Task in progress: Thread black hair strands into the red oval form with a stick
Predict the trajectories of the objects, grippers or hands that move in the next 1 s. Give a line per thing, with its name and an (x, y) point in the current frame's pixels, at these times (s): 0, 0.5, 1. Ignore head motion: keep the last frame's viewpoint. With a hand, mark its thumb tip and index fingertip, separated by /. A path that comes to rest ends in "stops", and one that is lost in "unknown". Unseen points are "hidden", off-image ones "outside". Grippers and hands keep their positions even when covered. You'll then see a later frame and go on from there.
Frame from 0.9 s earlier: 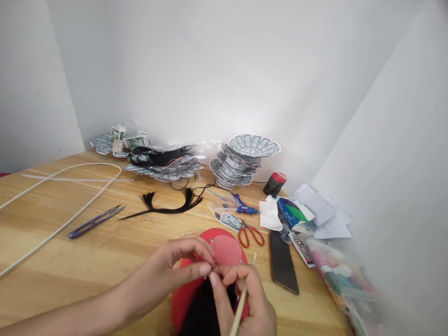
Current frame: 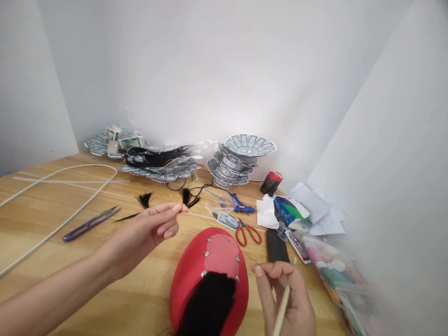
wooden stick: (282, 308) (264, 296) hidden
thin black hair strand: (221, 241) (227, 256) (222, 275)
left hand: (184, 205)/(184, 215) (198, 238)/(208, 227) (210, 265)/(215, 277)
right hand: (258, 269)/(269, 276) (237, 270)/(245, 284) unknown

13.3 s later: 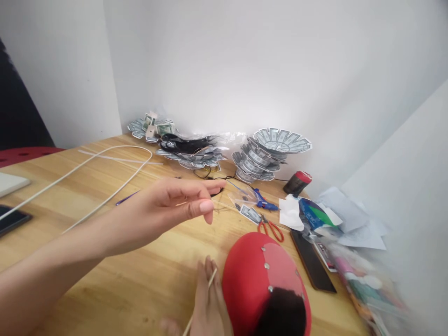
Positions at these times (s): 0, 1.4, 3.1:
left hand: (219, 207)/(211, 225) (209, 187)/(203, 204) (233, 266)/(219, 290)

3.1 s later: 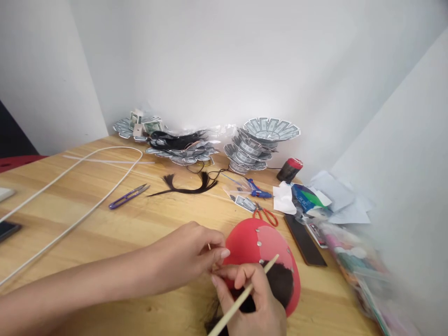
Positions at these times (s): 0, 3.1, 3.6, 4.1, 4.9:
wooden stick: hidden (190, 244) (285, 203) (250, 192) (247, 201)
thin black hair strand: hidden (175, 180) (193, 163) (200, 174) (212, 192)
left hand: (226, 251)/(214, 274) (176, 152)/(161, 171) (143, 132)/(142, 133) (173, 146)/(176, 147) (213, 190)/(213, 198)

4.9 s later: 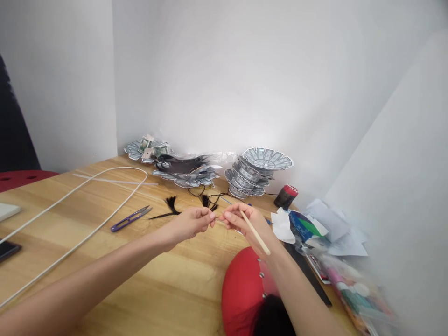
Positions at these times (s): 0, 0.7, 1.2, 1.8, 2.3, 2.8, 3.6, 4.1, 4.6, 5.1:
wooden stick: (252, 229) (257, 254) (278, 253) (240, 265) (225, 259) (253, 267) (222, 258) (261, 291) (243, 298) outside
thin black hair strand: (218, 217) (225, 232) (222, 210) hidden hidden (219, 215) (220, 224) (234, 237) (234, 234) (279, 276)
left hand: (219, 215)/(218, 224) (226, 224)/(221, 234) (197, 190)/(196, 197) (195, 183)/(197, 183) (224, 231)/(212, 241) (207, 197)/(209, 202) (227, 220)/(218, 233) (231, 232)/(222, 244) (249, 200)/(233, 209) (301, 263)/(290, 282)
right hand: (224, 212)/(226, 213) (226, 232)/(232, 242) (248, 227)/(253, 238) (230, 235)/(232, 244) (216, 236)/(221, 243) (237, 243)/(239, 246) (214, 230)/(207, 224) (241, 241)/(242, 254) (231, 257)/(228, 268) (282, 270)/(265, 254)

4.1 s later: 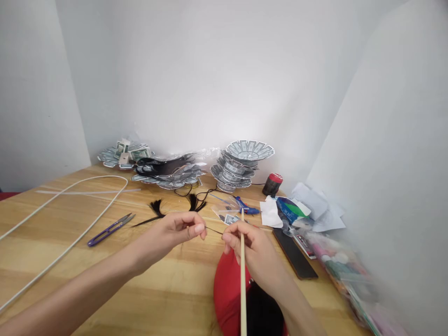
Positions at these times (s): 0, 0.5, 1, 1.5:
wooden stick: (243, 278) (227, 288) (278, 321) (300, 301)
thin black hair strand: (214, 231) (211, 227) (256, 260) (271, 254)
left hand: (209, 226)/(202, 240) (215, 191)/(205, 203) (273, 244)/(266, 264) (266, 256)/(276, 273)
right hand: (222, 233)/(224, 246) (214, 251)/(212, 262) (256, 254)/(245, 242) (274, 248)/(271, 258)

